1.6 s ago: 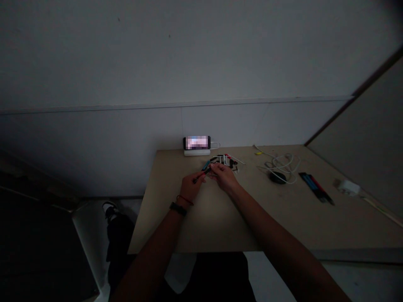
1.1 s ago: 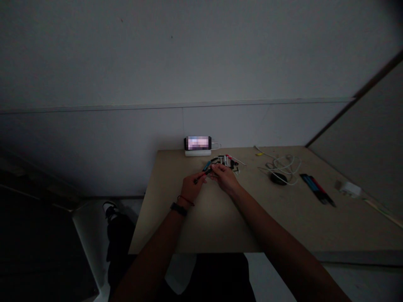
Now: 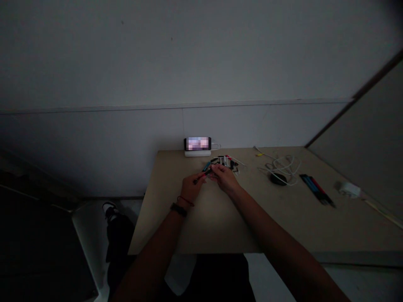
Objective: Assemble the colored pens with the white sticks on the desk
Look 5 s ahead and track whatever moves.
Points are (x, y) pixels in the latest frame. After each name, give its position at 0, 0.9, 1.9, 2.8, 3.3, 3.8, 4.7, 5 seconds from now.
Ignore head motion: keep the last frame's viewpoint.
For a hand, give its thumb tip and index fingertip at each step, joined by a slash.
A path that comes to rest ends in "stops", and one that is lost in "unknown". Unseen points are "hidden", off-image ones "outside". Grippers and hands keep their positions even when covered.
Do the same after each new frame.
right hand: (212, 167)/(212, 170) (212, 167)/(212, 170) (212, 167)/(212, 170) (221, 160)/(221, 166) (222, 160)/(222, 166) (222, 159)/(221, 166) (221, 160)/(218, 163) (221, 160)/(219, 162)

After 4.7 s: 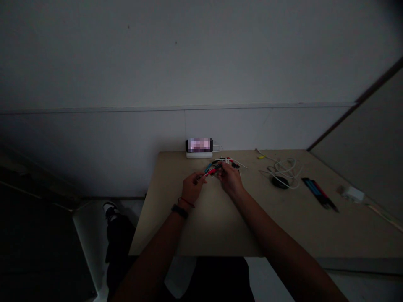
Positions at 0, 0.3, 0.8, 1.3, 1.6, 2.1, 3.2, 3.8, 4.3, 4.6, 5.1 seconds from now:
left hand: (205, 177)/(205, 175) (209, 181)/(209, 176) (210, 187)/(215, 179) (205, 190)/(215, 181) (204, 190)/(214, 181) (204, 190)/(213, 182) (203, 190)/(213, 185) stops

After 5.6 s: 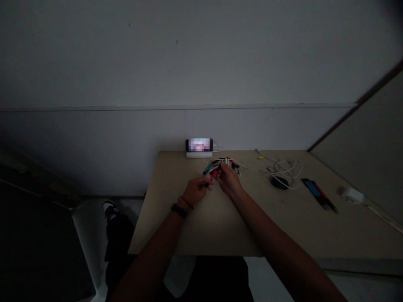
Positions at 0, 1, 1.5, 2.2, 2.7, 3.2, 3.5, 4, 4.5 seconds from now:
red pen with black ends: (213, 176) (214, 176) (214, 176) (216, 168) (244, 153) (252, 158) (244, 157) stops
left hand: (204, 190)/(213, 186) (203, 191)/(212, 185) (203, 191)/(213, 185) (195, 184)/(200, 174) (194, 181)/(197, 175) (195, 181)/(200, 178) (195, 181)/(200, 178) (195, 181)/(201, 179) (197, 190)/(203, 184)
right hand: (221, 162)/(219, 166) (221, 163)/(219, 166) (221, 162)/(219, 166) (229, 160)/(227, 162) (256, 157)/(256, 159) (254, 162)/(254, 161) (253, 163)/(254, 162) (252, 167)/(251, 168) (241, 179)/(240, 177)

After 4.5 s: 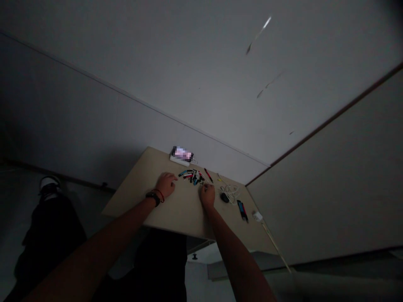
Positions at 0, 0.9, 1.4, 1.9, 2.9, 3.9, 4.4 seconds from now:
left hand: (172, 185)/(178, 182) (169, 197)/(171, 187) (175, 184)/(177, 175) (178, 175)/(176, 174) (160, 160)/(163, 164) (166, 163)/(169, 163) (166, 162)/(169, 164)
right hand: (204, 187)/(203, 186) (190, 192)/(190, 190) (185, 185)/(185, 183) (185, 183)/(185, 181) (176, 177)/(175, 174) (174, 177)/(181, 164) (185, 175)/(186, 178)

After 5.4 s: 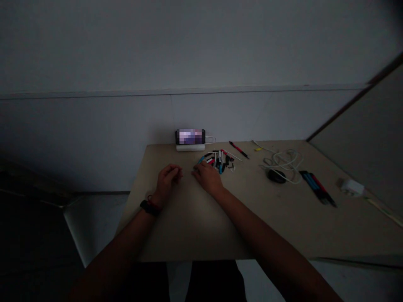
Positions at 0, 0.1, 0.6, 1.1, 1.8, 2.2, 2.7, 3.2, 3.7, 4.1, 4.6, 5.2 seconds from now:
blue pen barrel with black grip: (200, 161) (200, 161) (200, 161) (200, 161) (200, 161) (200, 160) (190, 166) (186, 165) (187, 165) (192, 162) (193, 165) (190, 167)
left hand: (179, 170)/(180, 171) (179, 170)/(180, 171) (180, 171)/(181, 172) (188, 175)/(186, 169) (196, 168)/(204, 165) (198, 168)/(203, 166) (188, 169)/(189, 168) (182, 166)/(184, 165) (183, 167)/(187, 163) (187, 164)/(188, 163) (190, 167)/(188, 165) (191, 170)/(192, 167)
right hand: (193, 173)/(193, 170) (193, 173)/(193, 170) (193, 174)/(192, 175) (192, 175)/(191, 176) (194, 177)/(190, 175) (195, 176)/(190, 172) (196, 176)/(196, 177) (196, 172)/(197, 175) (196, 171)/(197, 173) (202, 164)/(202, 168) (204, 160)/(204, 165) (201, 161)/(203, 166)

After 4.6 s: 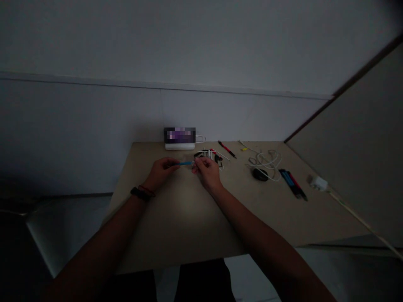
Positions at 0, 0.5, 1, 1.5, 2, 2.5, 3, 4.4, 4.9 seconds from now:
blue pen barrel with black grip: (183, 164) (181, 165) (180, 168) (174, 162) (174, 161) (175, 163) (175, 163) (181, 165) (180, 168)
left hand: (180, 166)/(178, 163) (181, 169)/(182, 166) (184, 172)/(186, 168) (179, 163)/(179, 162) (179, 164)/(180, 161) (180, 165)/(181, 163) (180, 165)/(181, 163) (180, 167)/(182, 166) (185, 171)/(187, 169)
right hand: (195, 159)/(194, 164) (192, 160)/(193, 165) (188, 165)/(188, 168) unknown

